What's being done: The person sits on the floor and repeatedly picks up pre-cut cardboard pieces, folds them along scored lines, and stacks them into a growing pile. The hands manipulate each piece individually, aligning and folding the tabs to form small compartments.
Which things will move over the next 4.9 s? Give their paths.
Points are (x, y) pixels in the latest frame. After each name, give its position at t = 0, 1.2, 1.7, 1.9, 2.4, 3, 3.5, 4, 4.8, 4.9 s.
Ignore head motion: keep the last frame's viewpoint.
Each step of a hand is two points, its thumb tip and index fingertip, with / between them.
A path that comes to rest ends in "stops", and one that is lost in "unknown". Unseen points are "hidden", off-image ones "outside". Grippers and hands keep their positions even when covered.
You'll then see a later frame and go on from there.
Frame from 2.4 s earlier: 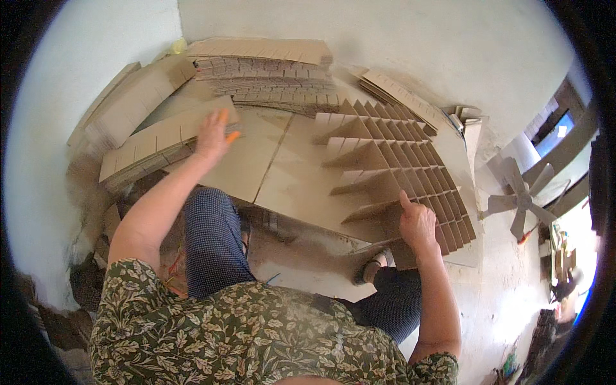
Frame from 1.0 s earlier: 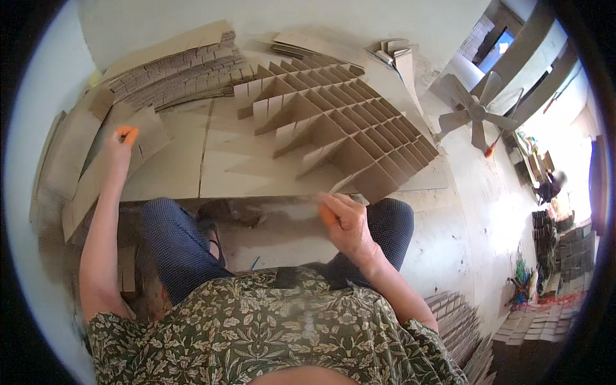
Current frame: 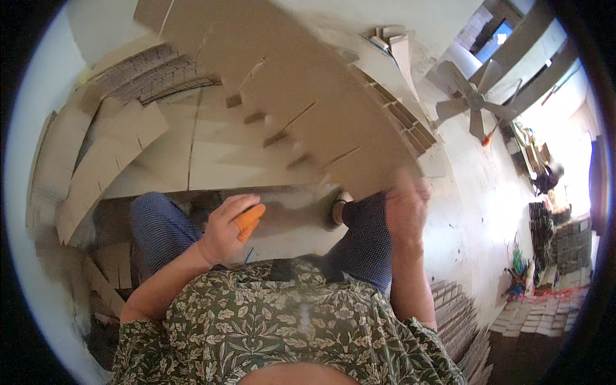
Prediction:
cardboard divider grid: (371, 111) (371, 111) (371, 111) (371, 111) (371, 111) (351, 111) (353, 108) (353, 114) (346, 110) (344, 112)
slotted cardboard strip: (287, 91) (314, 107) (309, 105) (313, 109) (319, 117) (326, 120) (321, 111) (325, 115) (318, 108) (316, 113)
left hand: (258, 223)/(264, 209) (266, 241)/(265, 236) (267, 241)/(266, 235) (266, 240)/(265, 233) (325, 191)/(313, 169) (332, 177)/(332, 165) (342, 176)/(336, 162) (324, 183)/(325, 175) (306, 194)/(301, 174) (302, 190)/(296, 173)
right hand: (396, 173)/(392, 165) (388, 170)/(385, 169) (377, 173)/(377, 169) (382, 171)/(383, 169) (383, 177)/(383, 174) (387, 177)/(388, 172) (379, 184)/(380, 180) (388, 188)/(385, 160) (366, 153)/(359, 121) (366, 157)/(357, 127)

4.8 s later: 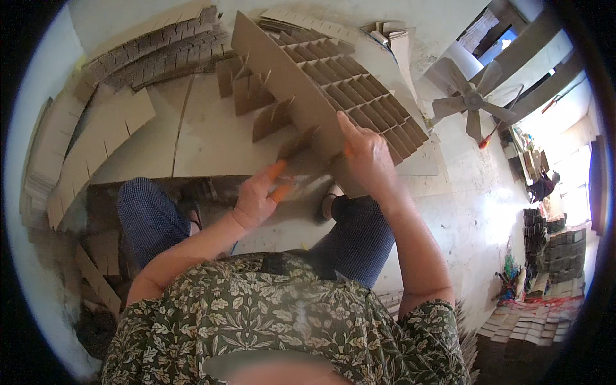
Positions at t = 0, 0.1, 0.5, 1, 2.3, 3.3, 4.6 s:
slotted cardboard strip: (301, 96) (300, 102) (293, 99) (292, 99) (290, 110) (293, 100) hidden
slotted cardboard strip: (94, 144) (94, 144) (94, 144) (94, 144) (94, 144) (167, 118) (297, 87)
left hand: (289, 184)/(285, 164) (285, 180)/(280, 163) (278, 178)/(278, 162) (243, 140)/(236, 122) (225, 89)/(224, 88) (212, 142)/(221, 128) (252, 181)/(256, 171)
right hand: (351, 144)/(345, 111) (352, 148)/(343, 117) (345, 144)/(336, 120) (343, 143)/(333, 116) (350, 151)/(336, 125) (296, 132)/(291, 131) (375, 175)/(375, 172)

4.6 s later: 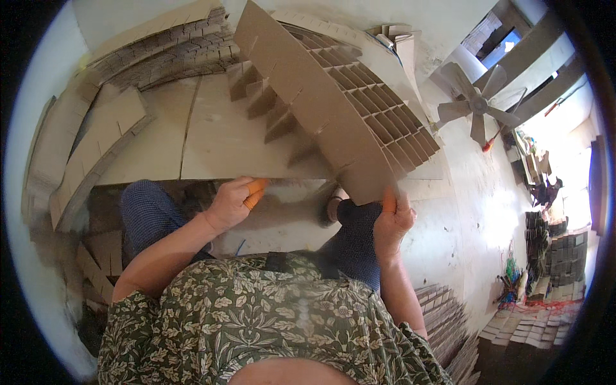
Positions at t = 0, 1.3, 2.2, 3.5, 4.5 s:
cardboard divider grid: (354, 106) (354, 106) (354, 106) (344, 111) (332, 100)
slotted cardboard strip: (316, 101) (306, 98) (305, 117) (307, 116) (268, 85)
left hand: (261, 195)/(266, 184) (232, 137)/(238, 121) (253, 64)/(262, 45) (311, 177)/(312, 171) (278, 146)/(275, 131)
right hand: (390, 191)/(391, 188) (388, 190)/(390, 185) (378, 191)/(380, 183) (368, 194)/(369, 161) (333, 137)/(320, 99)

